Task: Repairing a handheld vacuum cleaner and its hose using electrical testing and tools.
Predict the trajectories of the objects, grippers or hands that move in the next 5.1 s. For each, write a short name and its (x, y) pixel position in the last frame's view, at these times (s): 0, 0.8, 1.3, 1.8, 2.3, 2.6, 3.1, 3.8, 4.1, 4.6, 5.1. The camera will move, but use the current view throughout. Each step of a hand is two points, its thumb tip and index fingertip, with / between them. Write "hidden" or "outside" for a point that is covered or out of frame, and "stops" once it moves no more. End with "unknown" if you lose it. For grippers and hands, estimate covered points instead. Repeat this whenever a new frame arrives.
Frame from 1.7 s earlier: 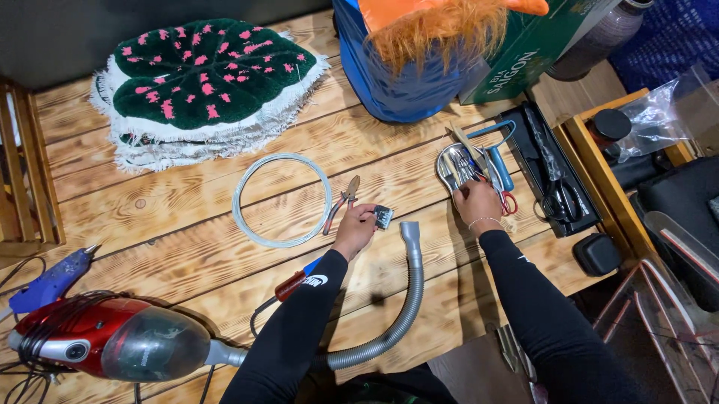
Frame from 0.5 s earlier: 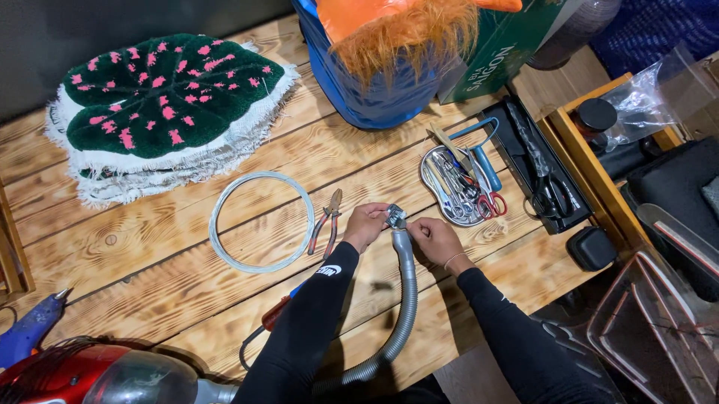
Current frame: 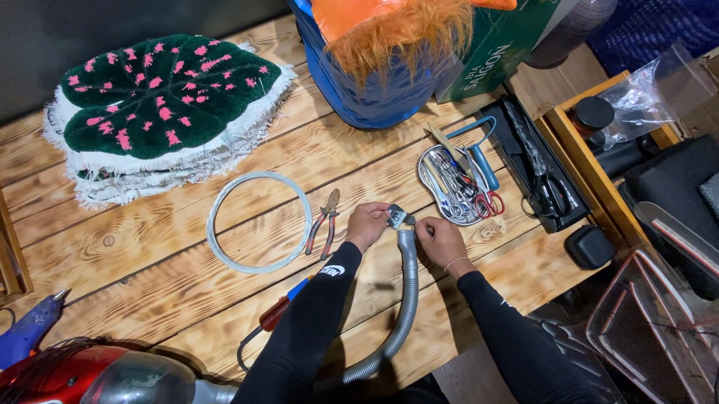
metal clipper blade head: (397, 215) (388, 215) (385, 226) stops
small black cleaning brush: (416, 223) (431, 228) (411, 233) (404, 227) (395, 236) (400, 226) (394, 227) (399, 227) (398, 220) stops
grey ribbed vacuum hose: (401, 331) (401, 331) (396, 343) stops
left hand: (388, 214)/(391, 210) (379, 216)/(380, 211) (380, 227)/(379, 221) (376, 228)/(376, 222) stops
right hand: (417, 224)/(420, 231) (425, 236)/(434, 247) (391, 250)/(412, 256) (406, 229)/(406, 228) (398, 233)/(399, 233) (395, 229)/(396, 226) (394, 227)/(395, 226) (395, 229)/(396, 224) (402, 221)/(401, 216) (397, 219)/(397, 218) (402, 217)/(403, 216)

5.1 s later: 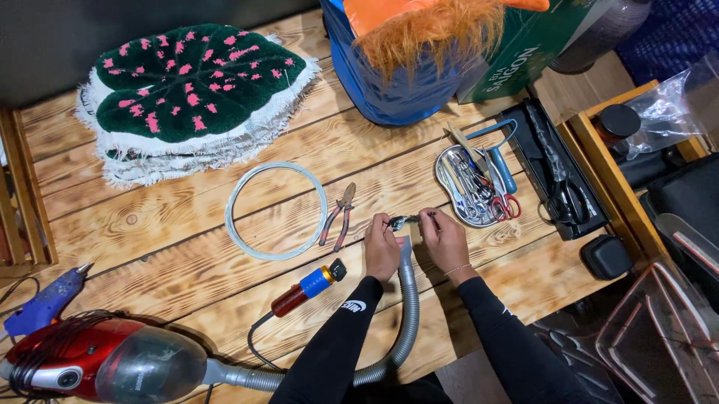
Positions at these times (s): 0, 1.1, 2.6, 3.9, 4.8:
metal clipper blade head: (397, 223) (397, 226) (396, 228) (398, 239) (382, 230)
small black cleaning brush: (419, 217) (418, 225) (423, 224) (414, 242) (413, 234)
left hand: (389, 228)/(390, 221) (390, 230)/(387, 224) (389, 230)/(386, 224) (391, 229)/(393, 232) (379, 225)/(375, 224)
right hand: (421, 216)/(421, 215) (417, 222)/(416, 222) (421, 219)/(418, 219) (411, 261)/(412, 248) (397, 254)/(409, 232)

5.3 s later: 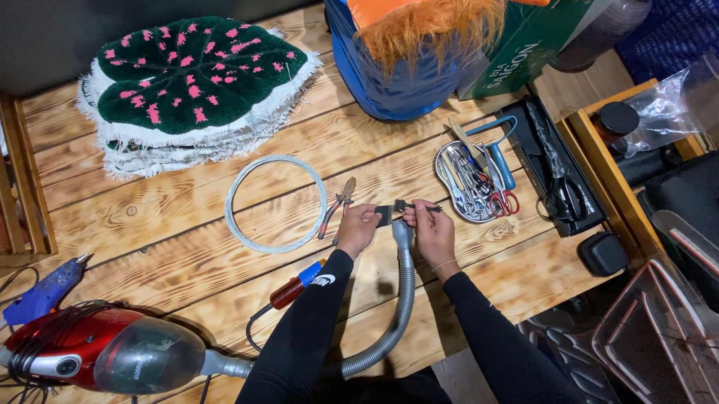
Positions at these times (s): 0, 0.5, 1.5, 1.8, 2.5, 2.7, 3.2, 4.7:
metal clipper blade head: (383, 214) (397, 208) (398, 210) (397, 211) (396, 212) (397, 213) (394, 215) (396, 206)
left hand: (380, 215)/(375, 208) (391, 207)/(390, 202) (394, 209)/(392, 204) (393, 209)/(392, 205) (394, 209)/(394, 207) (394, 209)/(395, 207) (391, 211)/(390, 211) (392, 211)/(394, 203)

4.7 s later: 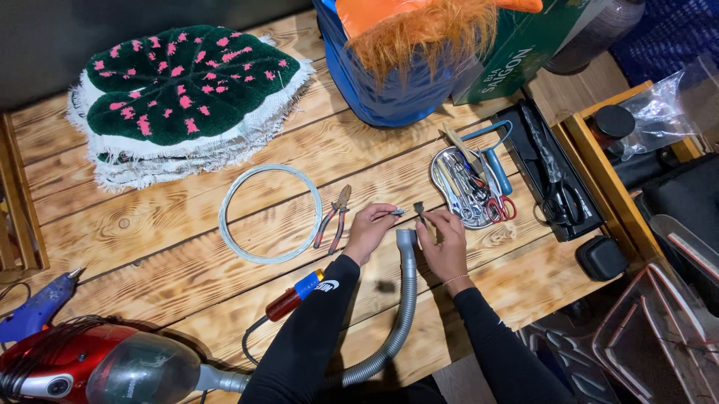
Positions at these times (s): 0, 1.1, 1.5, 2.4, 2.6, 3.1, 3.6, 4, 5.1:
metal clipper blade head: (395, 212) (402, 211) (400, 214) (388, 211) (387, 209) (388, 208) (389, 210) (389, 212) (393, 228)
long steel scissors: hidden hidden hidden (428, 237) (426, 235) (425, 236) (425, 237) (423, 235) (419, 254)
left hand: (392, 217)/(394, 209) (402, 217)/(400, 205) (401, 220)/(399, 203) (384, 204)/(385, 199) (384, 203)/(382, 196) (387, 204)/(386, 195) (387, 204)/(387, 198) (388, 205)/(387, 200) (395, 218)/(391, 218)
right hand: (417, 226)/(424, 212) (413, 221)/(410, 206) (464, 206)/(470, 196) (439, 265)/(449, 258) (438, 263)/(450, 258) (437, 263)/(441, 256) (433, 265)/(443, 258) (436, 262)/(449, 257) (428, 277)/(437, 275)

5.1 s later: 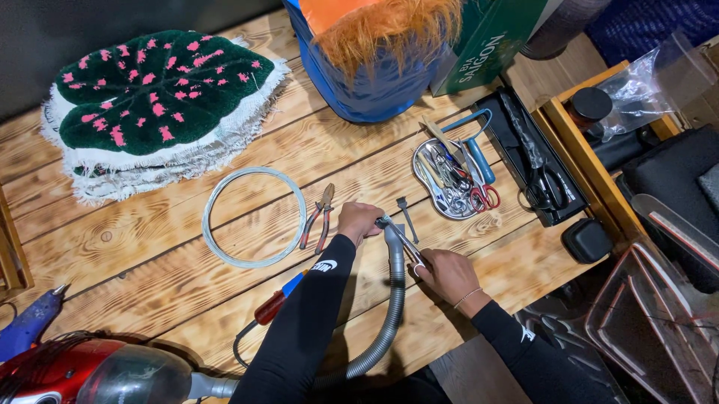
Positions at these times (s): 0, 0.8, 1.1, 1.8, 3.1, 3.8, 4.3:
metal clipper blade head: (382, 221) (384, 219) (387, 217) (385, 218) (378, 201) stops
long steel scissors: (407, 245) (401, 247) (403, 246) (401, 247) (404, 235) (406, 231) (405, 228)
left hand: (382, 211)/(379, 212) (387, 208)/(379, 214) (392, 208)/(382, 213) (391, 208)/(382, 213) (387, 211)/(388, 192) (379, 191)/(386, 195) (371, 190)/(377, 196)
right hand: (417, 266)/(426, 264) (404, 271)/(412, 266) (402, 271)/(410, 267) (403, 270)/(413, 273) (409, 261)/(416, 252) (410, 255)/(420, 247) (416, 251)/(421, 239)

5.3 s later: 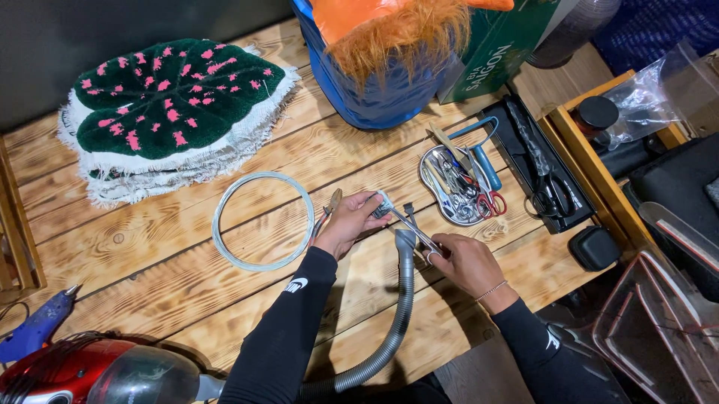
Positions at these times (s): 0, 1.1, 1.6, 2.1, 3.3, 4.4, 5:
metal clipper blade head: (381, 205) (375, 194) (351, 183) (374, 190) (373, 189) stops
long steel scissors: (418, 231) (404, 231) (404, 233) (410, 227) (459, 189) (462, 174) (462, 174)
thin pale pick tool: hidden hidden hidden hidden hidden (409, 187) (392, 196)
left hand: (380, 198)/(386, 199) (378, 189)/(380, 184) (361, 183)/(359, 175) (364, 182)/(377, 184) (369, 187)/(377, 184) (362, 181)/(367, 183) (365, 182)/(364, 183)
right hand: (431, 254)/(434, 240) (405, 254)/(415, 246) (408, 258)/(419, 253) (414, 252)/(425, 239) (454, 211)/(462, 209) (413, 186)/(408, 180) (393, 200)/(392, 195)

